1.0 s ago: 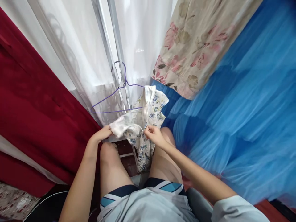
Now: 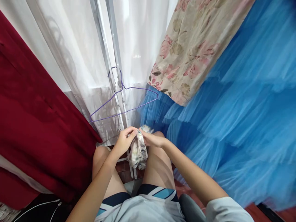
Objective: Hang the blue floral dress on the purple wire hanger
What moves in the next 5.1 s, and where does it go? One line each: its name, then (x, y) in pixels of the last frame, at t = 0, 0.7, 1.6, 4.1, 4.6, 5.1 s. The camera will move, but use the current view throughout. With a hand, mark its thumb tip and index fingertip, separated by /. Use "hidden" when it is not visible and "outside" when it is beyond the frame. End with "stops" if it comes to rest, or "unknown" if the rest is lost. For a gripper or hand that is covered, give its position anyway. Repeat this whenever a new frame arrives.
blue floral dress: (139, 150) (147, 135) (130, 121) hidden hidden (109, 146)
purple wire hanger: (124, 97) (124, 97) (124, 97) hidden hidden (104, 106)
left hand: (137, 131)/(140, 132) (133, 147)/(130, 151) (92, 111)/(94, 110) unknown
right hand: (139, 128)/(139, 138) (164, 91)/(165, 94) (148, 98)/(142, 94) (163, 152)/(155, 157) (138, 155)/(134, 153) (126, 161)/(125, 156)

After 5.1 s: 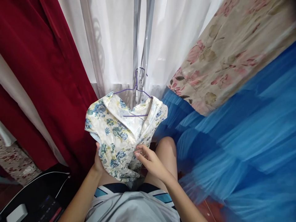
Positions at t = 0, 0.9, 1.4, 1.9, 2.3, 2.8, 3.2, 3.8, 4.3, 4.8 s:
blue floral dress: (124, 137) (133, 132) (133, 133) (132, 131) (132, 132) (131, 130) (135, 131) (141, 122) (146, 148) (157, 156)
left hand: (104, 144)/(120, 141) (131, 155)/(129, 149) (137, 160)/(138, 162) (135, 158)/(136, 159) (134, 161)/(134, 162) (133, 155)/(134, 158) (136, 107)/(138, 104) (99, 114)/(101, 115) (148, 127)/(149, 129) (148, 155)/(147, 154)
right hand: (137, 154)/(136, 150) (138, 154)/(141, 158) (139, 153)/(140, 156) (135, 155)/(138, 158) (139, 146)/(139, 147) (141, 103)/(140, 104) (138, 107)/(140, 111) (145, 126)/(147, 129) (150, 154)/(149, 142) (170, 132)/(168, 132)

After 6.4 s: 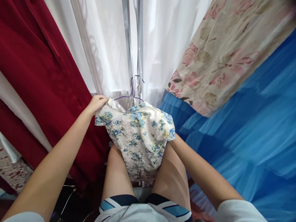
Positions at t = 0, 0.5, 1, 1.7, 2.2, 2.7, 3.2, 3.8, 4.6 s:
blue floral dress: (139, 137) (139, 138) (138, 140) (131, 144) (126, 146) (132, 137) (141, 139) (140, 139) (148, 133)
purple wire hanger: (132, 100) (132, 100) (132, 100) (137, 109) (140, 114) (140, 101) (144, 103) stops
left hand: (110, 101)/(108, 103) (117, 104)/(116, 104) (119, 103)/(118, 104) unknown

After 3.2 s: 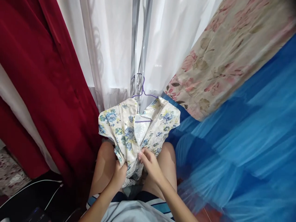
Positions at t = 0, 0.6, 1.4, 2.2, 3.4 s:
blue floral dress: (136, 137) (136, 136) (144, 132) (136, 134) (146, 130)
left hand: (129, 159)/(128, 150) (128, 160)/(127, 149) (138, 166)/(139, 162) (139, 174)/(141, 175) (108, 114)/(110, 118)
right hand: (141, 154)/(142, 159) (139, 155)/(139, 159) (140, 167)/(139, 169) (152, 105)/(149, 110) (150, 126)/(153, 130)

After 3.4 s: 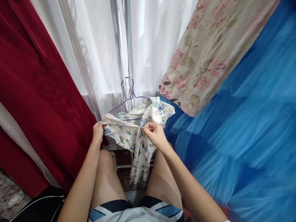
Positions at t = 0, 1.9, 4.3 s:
blue floral dress: (141, 133) (149, 169) (133, 142)
left hand: (103, 121)/(105, 124) (112, 156)/(116, 158) (90, 114)/(97, 110)
right hand: (144, 128)/(147, 132) (169, 147)/(167, 148) (165, 113)/(154, 117)

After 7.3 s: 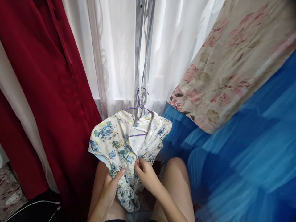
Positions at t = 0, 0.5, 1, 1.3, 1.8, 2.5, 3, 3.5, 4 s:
blue floral dress: (129, 151) (137, 147) (134, 153) (131, 151) (134, 145) (145, 151) (148, 190) (169, 178) (136, 161)
left hand: (125, 168)/(120, 157) (134, 177)/(133, 170) (135, 177)/(134, 182) (131, 171)/(129, 176) (133, 123)/(136, 120) (116, 138)/(116, 143) (152, 159)/(155, 163) (151, 175)/(149, 180) (112, 144)/(111, 149)
right hand: (135, 165)/(136, 169) (145, 176)/(148, 184) (140, 147)/(140, 154) (140, 116)/(138, 121) (137, 120)/(138, 126) (155, 150)/(156, 156) (150, 184)/(149, 180) (192, 137)/(189, 141) (156, 122)/(155, 127)

